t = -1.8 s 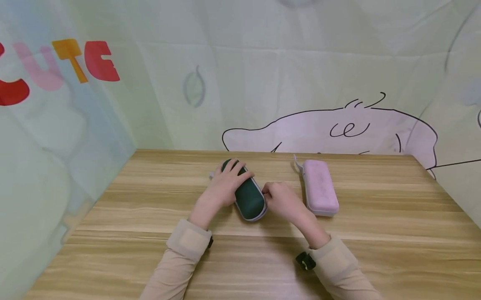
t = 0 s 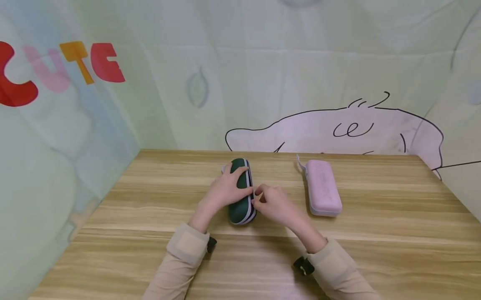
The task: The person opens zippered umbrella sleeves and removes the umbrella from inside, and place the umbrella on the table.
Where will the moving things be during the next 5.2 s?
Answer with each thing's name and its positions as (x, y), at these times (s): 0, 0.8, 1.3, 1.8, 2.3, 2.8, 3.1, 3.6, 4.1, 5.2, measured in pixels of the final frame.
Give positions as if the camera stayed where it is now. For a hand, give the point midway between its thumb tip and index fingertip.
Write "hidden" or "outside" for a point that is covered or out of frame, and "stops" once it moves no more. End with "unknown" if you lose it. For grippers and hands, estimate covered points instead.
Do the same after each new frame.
dark green zippered case with grey lining: (241, 191) (239, 191) (236, 191) (233, 191) (231, 191) stops
left hand: (242, 176) (235, 173) (228, 172) (221, 171) (217, 171) (212, 172) stops
right hand: (245, 197) (242, 192) (240, 193) (239, 193) (236, 187) (224, 180) (224, 181) stops

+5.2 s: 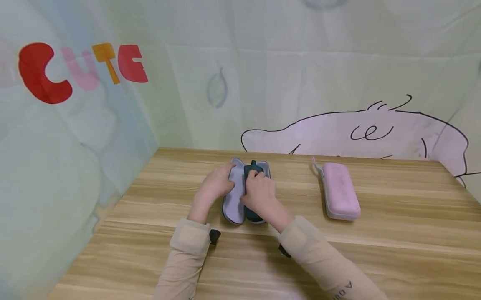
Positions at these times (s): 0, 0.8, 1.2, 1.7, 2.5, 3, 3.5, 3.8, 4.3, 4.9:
dark green folded umbrella: (255, 192) (251, 186) (253, 183) (258, 180) (279, 182) (281, 186) (284, 190) (284, 192) (284, 194) (282, 195)
right hand: (239, 184) (238, 178) (241, 172) (247, 167) (266, 168) (270, 172) (271, 176) (272, 178) (272, 181) (268, 181)

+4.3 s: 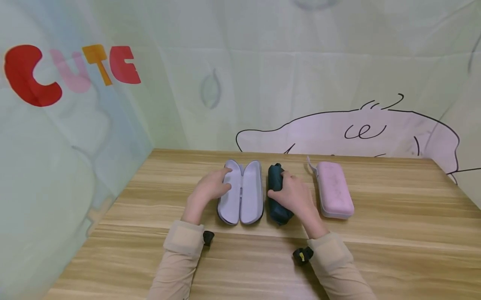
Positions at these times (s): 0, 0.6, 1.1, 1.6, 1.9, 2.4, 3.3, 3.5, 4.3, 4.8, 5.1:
right hand: (267, 181) (263, 181) (263, 178) (263, 178) (264, 178) (267, 177) (279, 177) (282, 176) (303, 170) (309, 166) (309, 165)

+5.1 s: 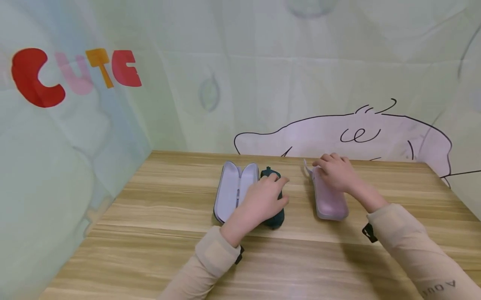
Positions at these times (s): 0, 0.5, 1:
left hand: (278, 187) (296, 194) unknown

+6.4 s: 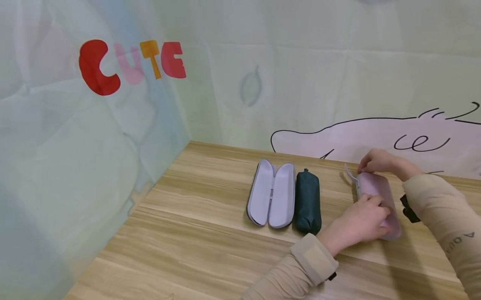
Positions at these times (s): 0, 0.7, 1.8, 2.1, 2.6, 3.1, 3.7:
right hand: (348, 170) (350, 172) (359, 172) (360, 172) (362, 172) (365, 174) (372, 175)

